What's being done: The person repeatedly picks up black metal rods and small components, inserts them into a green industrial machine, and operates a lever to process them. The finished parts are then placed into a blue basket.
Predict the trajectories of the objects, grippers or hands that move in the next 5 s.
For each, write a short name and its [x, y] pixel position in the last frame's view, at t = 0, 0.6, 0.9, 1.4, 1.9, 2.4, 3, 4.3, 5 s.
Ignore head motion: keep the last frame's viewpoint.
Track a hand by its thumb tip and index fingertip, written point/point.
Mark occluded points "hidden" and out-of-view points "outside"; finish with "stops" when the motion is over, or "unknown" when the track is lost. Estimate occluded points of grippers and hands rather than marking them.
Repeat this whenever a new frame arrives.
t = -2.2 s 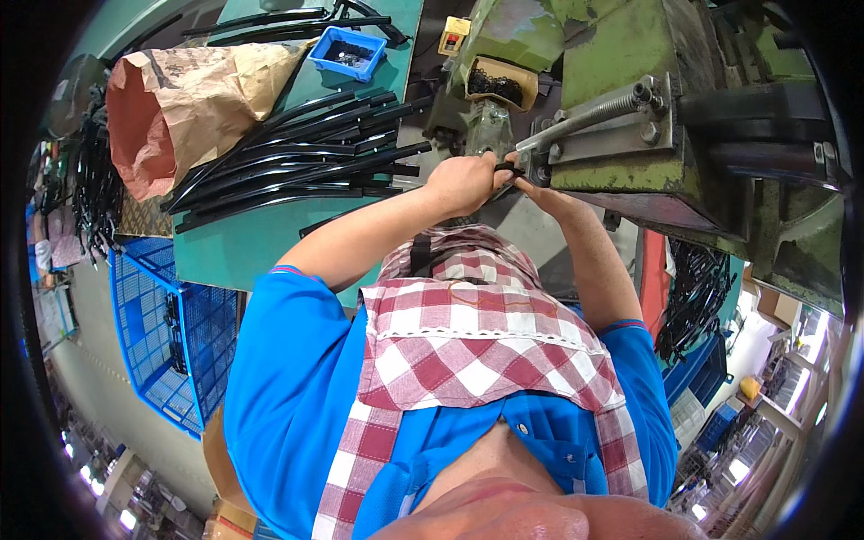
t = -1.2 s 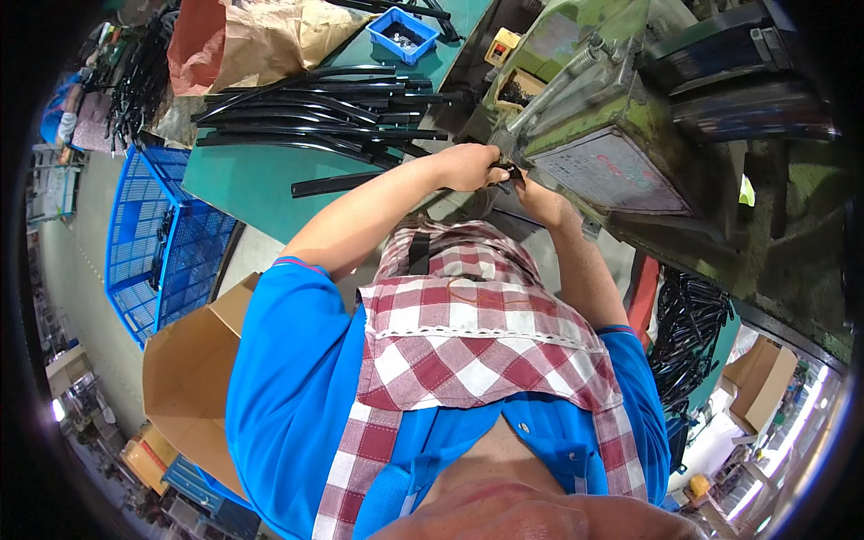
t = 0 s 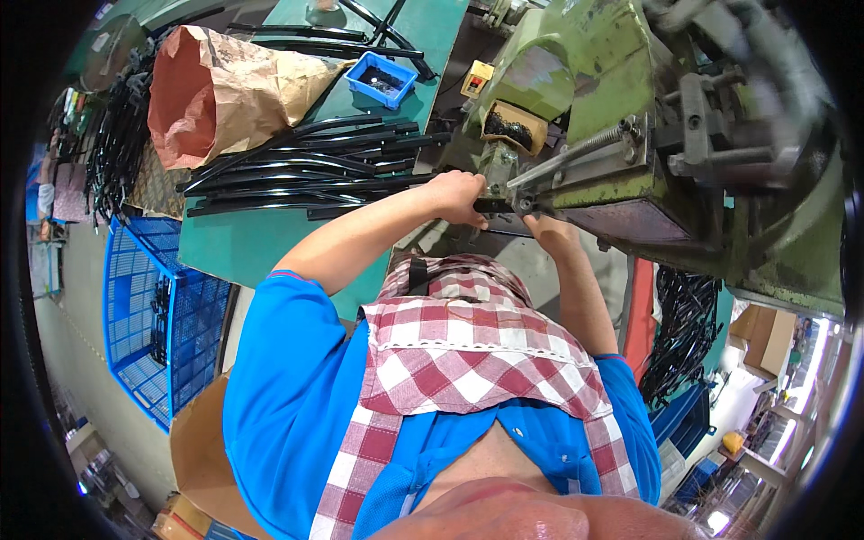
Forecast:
curved black metal tube: [489, 205] [533, 268] [601, 337] [568, 364] [595, 436] [571, 444] hidden hidden hidden
thin bent black metal rod: [508, 232] [533, 245] [545, 299] [558, 378] [562, 438] [543, 392] hidden hidden hidden
thin bent black metal rod: hidden hidden hidden hidden hidden hidden hidden [630, 332] [503, 225]
left hand: [481, 224]/[475, 194] [486, 271]/[470, 270] [530, 329]/[516, 319] [520, 331]/[499, 328] [583, 421]/[597, 419] [484, 257]/[481, 259] [469, 269]/[466, 270] [495, 253]/[498, 251] [507, 211]/[514, 205]
right hand: [525, 216]/[533, 200] [556, 277]/[562, 265] [613, 353]/[637, 343] [503, 364]/[512, 359] [557, 413]/[549, 401] [566, 435]/[559, 429] [593, 391]/[593, 390] [715, 357]/[723, 347] [503, 212]/[504, 178]

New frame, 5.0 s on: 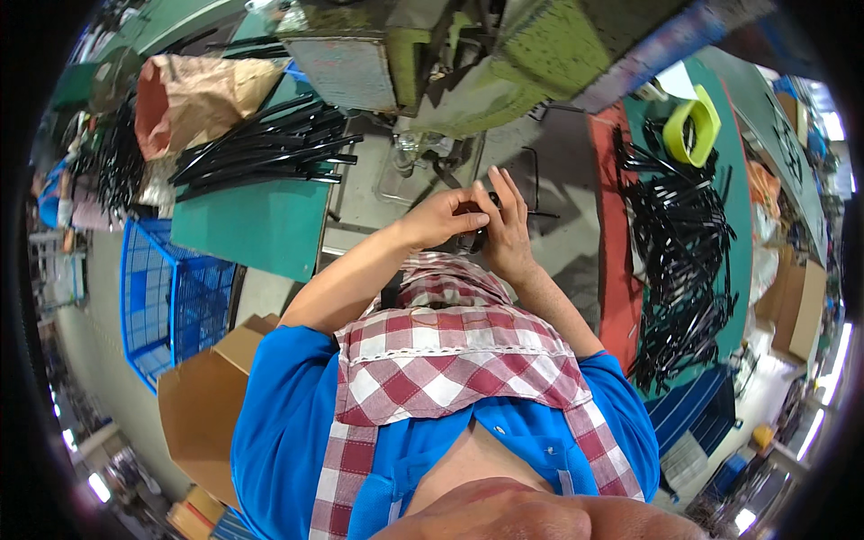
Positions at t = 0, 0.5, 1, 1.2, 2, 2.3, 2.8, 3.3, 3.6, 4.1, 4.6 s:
thin bent black metal rod: [482, 232] [435, 200] [441, 198] [433, 203] [423, 196] [423, 203] [419, 204] [424, 206] [429, 201] [437, 191] [428, 192]
left hand: [486, 218]/[494, 209] [425, 174]/[422, 180] [408, 157]/[412, 152] [437, 89]/[438, 90] [441, 89]/[442, 92] [440, 82]/[441, 82] [352, 72]/[350, 78] [449, 96]/[449, 101] [446, 89]/[447, 93] [430, 83]/[432, 85] [394, 107]/[396, 108]
right hand: [483, 217]/[479, 184] [440, 198]/[437, 194] [452, 198]/[449, 206] [461, 210]/[460, 221] [448, 208]/[451, 220] [450, 211]/[451, 219] [443, 207]/[445, 214] [454, 223]/[456, 228] [467, 218]/[472, 226] [460, 201]/[464, 205] [454, 201]/[455, 188]

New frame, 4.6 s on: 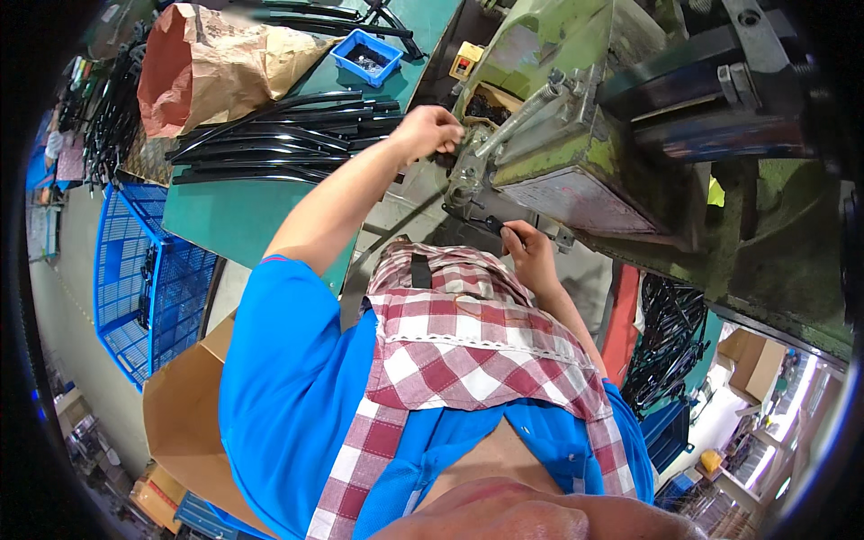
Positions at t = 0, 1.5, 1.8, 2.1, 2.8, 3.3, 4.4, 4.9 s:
thin bent black metal rod: [478, 224] [484, 236] [484, 238] [490, 247] [483, 242] [468, 230] [483, 243] [490, 217]
left hand: [460, 133]/[460, 132] [489, 110]/[490, 108] [497, 108]/[496, 108] [499, 116]/[497, 118] [499, 114]/[494, 111] [495, 143]/[495, 139] [513, 142]/[510, 141] [498, 196]/[497, 183]
right hand: [502, 239]/[504, 225] [511, 251]/[509, 253] [508, 248]/[506, 249] [514, 261]/[514, 264] [509, 251]/[508, 255] [494, 238]/[494, 244] [509, 252]/[508, 257] [515, 221]/[512, 228]

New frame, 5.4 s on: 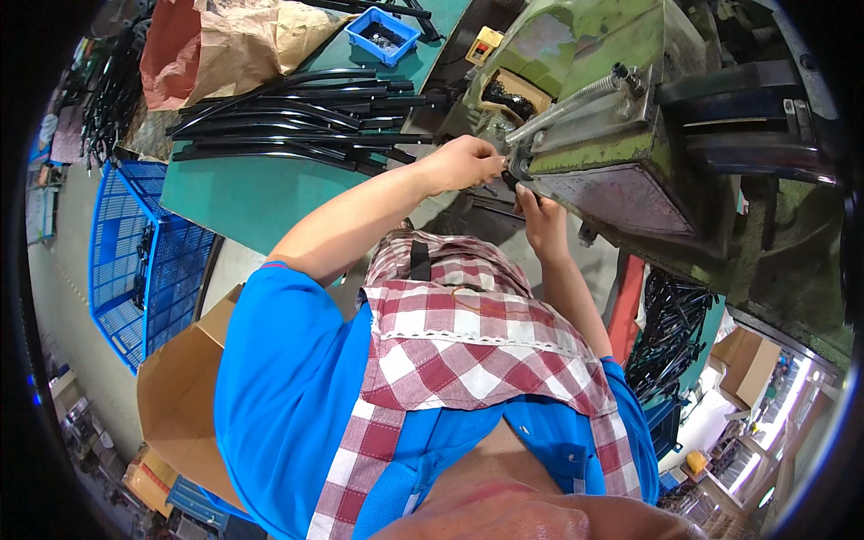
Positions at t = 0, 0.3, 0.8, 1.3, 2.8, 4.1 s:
thin bent black metal rod: [513, 189] [510, 189] [516, 196] [525, 211] [518, 216] [480, 195]
curved black metal tube: [281, 153] [281, 153] [281, 153] [281, 153] [290, 163] [479, 181]
left hand: [493, 176]/[492, 173] [501, 175]/[493, 170] [441, 177]/[448, 175] [362, 138]/[367, 135] [359, 167]/[360, 161] [466, 186]/[448, 182]
right hand: [521, 188]/[519, 207] [516, 185]/[517, 205] [536, 191]/[530, 194] [513, 229]/[509, 233] [515, 246]/[515, 244] [568, 236]/[584, 219]

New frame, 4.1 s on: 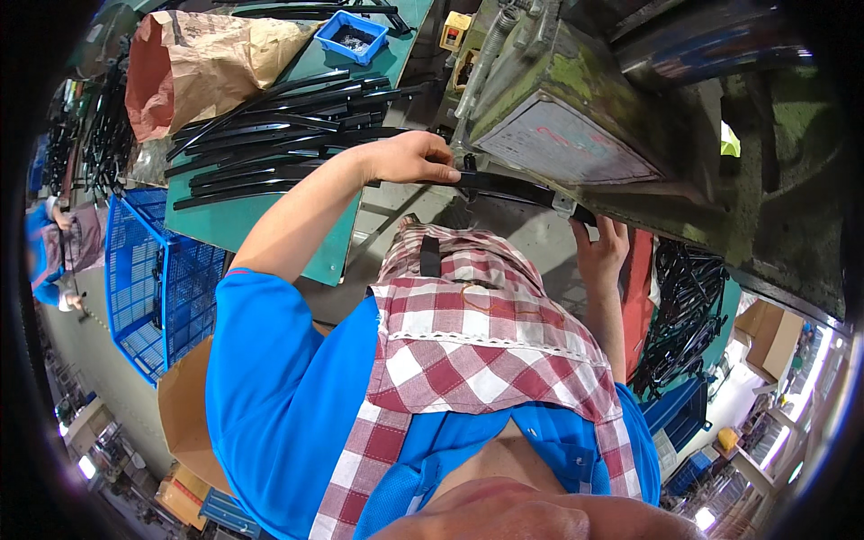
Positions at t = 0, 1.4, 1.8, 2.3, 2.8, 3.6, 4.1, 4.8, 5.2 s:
thin bent black metal rod: [470, 189] [470, 189] [470, 189] [493, 199] [512, 198] [528, 203] [531, 206] [514, 194] [514, 192]
curved black metal tube: [466, 180] [459, 160] [451, 160] [456, 164] [485, 163] [501, 162] [504, 186] [477, 162] [491, 163]
left hand: [460, 181]/[442, 178] [470, 160]/[462, 147] [451, 138]/[451, 123] [440, 160]/[460, 151] [477, 147]/[479, 142] [492, 145]/[492, 136] [529, 164]/[529, 155] [509, 162]/[494, 157] [510, 174]/[494, 162]
right hand: [576, 221]/[590, 202] [567, 218]/[576, 205] [498, 200]/[520, 175] [497, 177]/[504, 164] [526, 188]/[534, 176] [549, 190]/[563, 178] [559, 210]/[563, 190] [519, 172]/[523, 159] [515, 176]/[521, 166]

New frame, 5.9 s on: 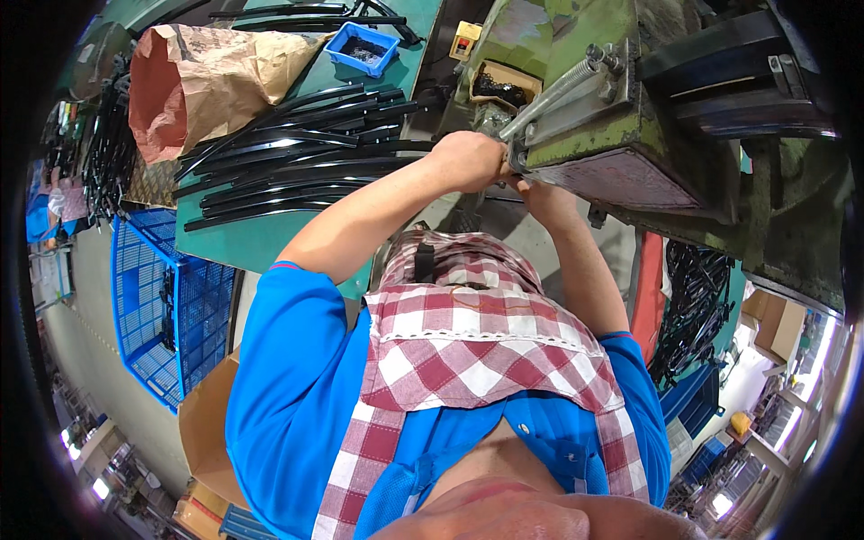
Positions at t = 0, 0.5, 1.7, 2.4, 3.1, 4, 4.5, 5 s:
thin bent black metal rod: [505, 197] [501, 198] [513, 203] [585, 229] [593, 244] [543, 279] [479, 231] [464, 205]
curved black metal tube: [466, 167] [465, 169] [486, 170] [513, 185] [512, 226] [429, 222] [386, 221] [366, 256]
left hand: [507, 173]/[490, 167] [508, 178]/[483, 168] [473, 184]/[471, 159] [515, 200]/[497, 187] [488, 225]/[485, 214] [487, 87]/[486, 90] [486, 105]/[482, 100] [481, 161]/[461, 157]
right hand: [514, 178]/[524, 158] [507, 184]/[517, 169] [536, 189]/[548, 168] [597, 246]/[580, 253] [641, 264]/[639, 263] [539, 288]/[547, 285] [529, 257]/[535, 246] [514, 218]/[521, 203]

